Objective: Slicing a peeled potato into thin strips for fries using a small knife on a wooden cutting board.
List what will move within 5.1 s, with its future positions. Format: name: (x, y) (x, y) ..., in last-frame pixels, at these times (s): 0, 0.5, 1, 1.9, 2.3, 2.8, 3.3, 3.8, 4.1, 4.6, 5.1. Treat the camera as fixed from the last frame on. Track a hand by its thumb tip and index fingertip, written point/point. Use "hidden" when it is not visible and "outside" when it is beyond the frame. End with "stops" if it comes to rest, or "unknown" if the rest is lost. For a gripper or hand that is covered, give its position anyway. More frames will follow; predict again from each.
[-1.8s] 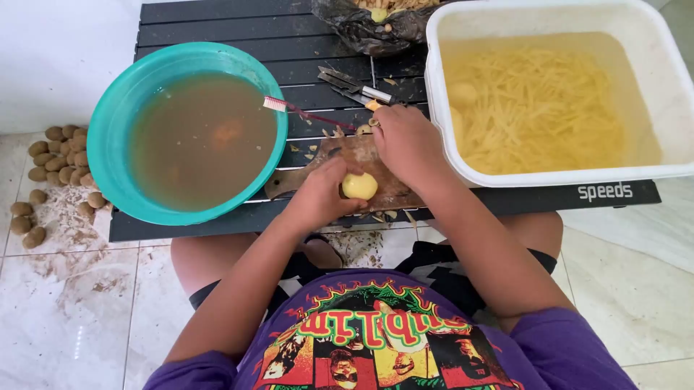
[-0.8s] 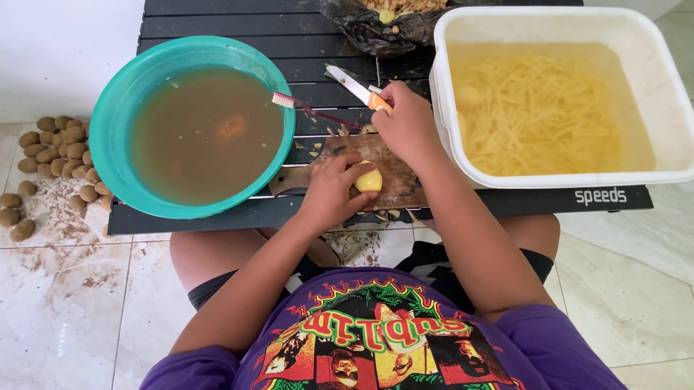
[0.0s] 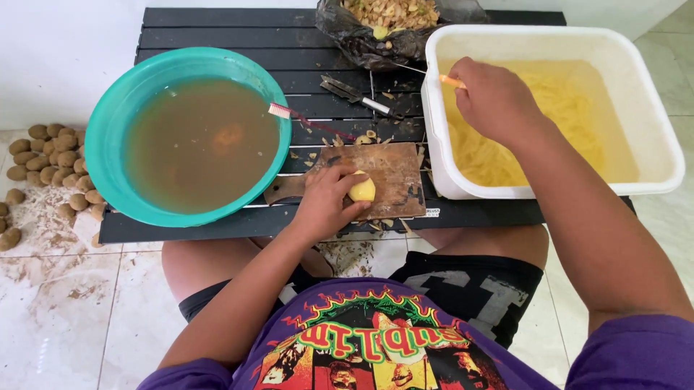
small knife with orange handle: (436, 76) (401, 155) (381, 200) (370, 198) (384, 202) (386, 198) stops
peeled yellow potato: (361, 187) (363, 183) (363, 184) (363, 184) (377, 190) (380, 186) (376, 185) (373, 186) (370, 185) (362, 182) (371, 183)
left hand: (368, 204)/(366, 176) (367, 200)/(357, 177) (367, 203)/(356, 186) (365, 201)/(356, 185) (362, 194)/(353, 194) (383, 205)/(377, 172) (373, 205)/(365, 175) (368, 217)/(365, 179) (359, 204)/(356, 180) (350, 188)/(351, 178) (364, 197)/(361, 188)
right hand: (464, 87)/(458, 81) (420, 190)/(420, 162) (390, 234)/(388, 209) (376, 232)/(372, 210) (395, 238)/(394, 207) (394, 230)/(400, 214) (394, 226)/(402, 222) (393, 230)/(397, 222) (392, 228)/(393, 221) (394, 228)/(395, 217) (392, 229)/(393, 208)

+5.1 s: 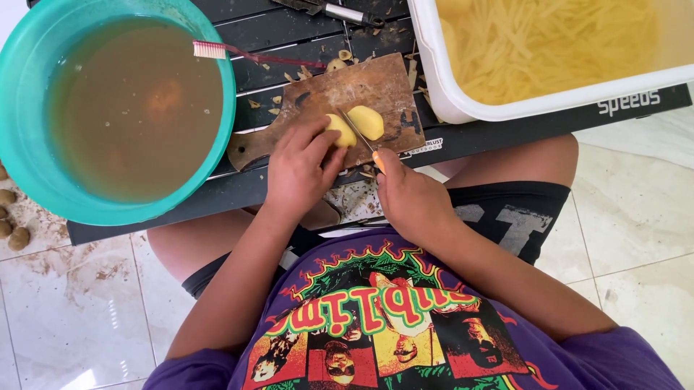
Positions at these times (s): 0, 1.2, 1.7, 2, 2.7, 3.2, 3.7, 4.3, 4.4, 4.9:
left hand: (344, 146)/(338, 135) (346, 146)/(340, 136) (346, 145)/(340, 135) (344, 145)/(338, 135) (344, 145)/(336, 133) (343, 144)/(336, 133) (342, 143)/(333, 131) (345, 145)/(335, 129) (345, 146)/(334, 128) (323, 144)/(319, 136)
right hand: (383, 180)/(381, 154) (382, 178)/(380, 155) (381, 181)/(385, 167) (379, 186)/(384, 176) (379, 181)/(380, 164) (375, 185)/(379, 172) (373, 181)/(378, 167) (376, 179)/(379, 165) (376, 180)/(380, 168) (380, 182)/(385, 170)

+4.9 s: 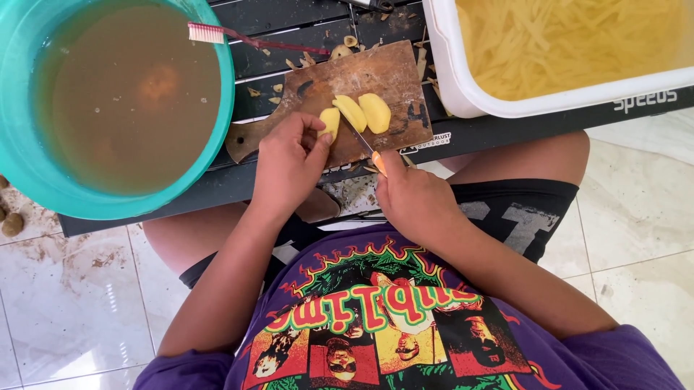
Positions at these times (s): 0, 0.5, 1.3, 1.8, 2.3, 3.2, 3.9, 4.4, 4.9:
small knife with orange handle: (365, 144) (356, 146) (355, 143) (358, 142) (363, 145) (356, 141) (348, 141) stops
left hand: (325, 138)/(321, 129) (328, 143)/(317, 137) (328, 161)/(329, 155) (329, 173)/(334, 154) (330, 192)/(321, 186) (348, 204)/(339, 204) (333, 139)/(333, 137) stops
right hand: (384, 178)/(389, 166) (374, 185)/(374, 164) (374, 182)/(375, 160) (377, 183)/(376, 160) (380, 181)/(380, 158) (376, 178)/(375, 154) (370, 180)/(367, 154) stops

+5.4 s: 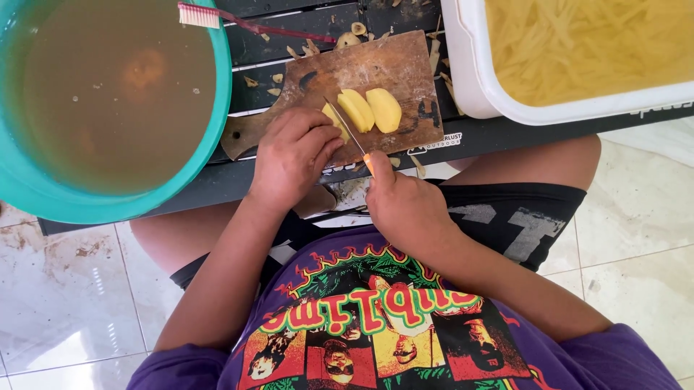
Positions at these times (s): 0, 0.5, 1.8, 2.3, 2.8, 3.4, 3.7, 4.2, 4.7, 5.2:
small knife with orange handle: (355, 140) (356, 141) (359, 137) (357, 146) (356, 145) (355, 145) (366, 156) (359, 148) (355, 149) (366, 152)
right hand: (377, 186)/(376, 157) (380, 182)/(379, 161) (380, 182)/(385, 167) (379, 187)/(381, 171) (379, 185)/(384, 171) (374, 181)/(378, 169) (389, 192)/(394, 179) (380, 188)/(384, 174) (377, 188)/(380, 174) (384, 186)/(392, 174)

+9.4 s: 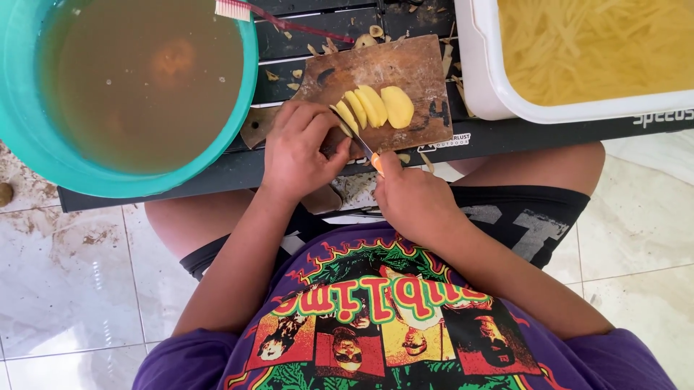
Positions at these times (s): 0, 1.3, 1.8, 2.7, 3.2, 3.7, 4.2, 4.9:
small knife with orange handle: (364, 145) (372, 151) (415, 133) (455, 124) (421, 144) (363, 140) stops
left hand: (345, 134)/(337, 126) (346, 132)/(348, 131) (346, 132)/(347, 135) (366, 79)/(397, 44) (344, 135)/(338, 125) (345, 131)/(339, 128) stops
right hand: (383, 180)/(388, 167) (386, 173)/(386, 149) (428, 162)/(432, 131) (464, 156)/(470, 125) (434, 169)/(433, 141) (382, 179)/(380, 152) (376, 178)/(382, 162) (378, 178)/(383, 161)

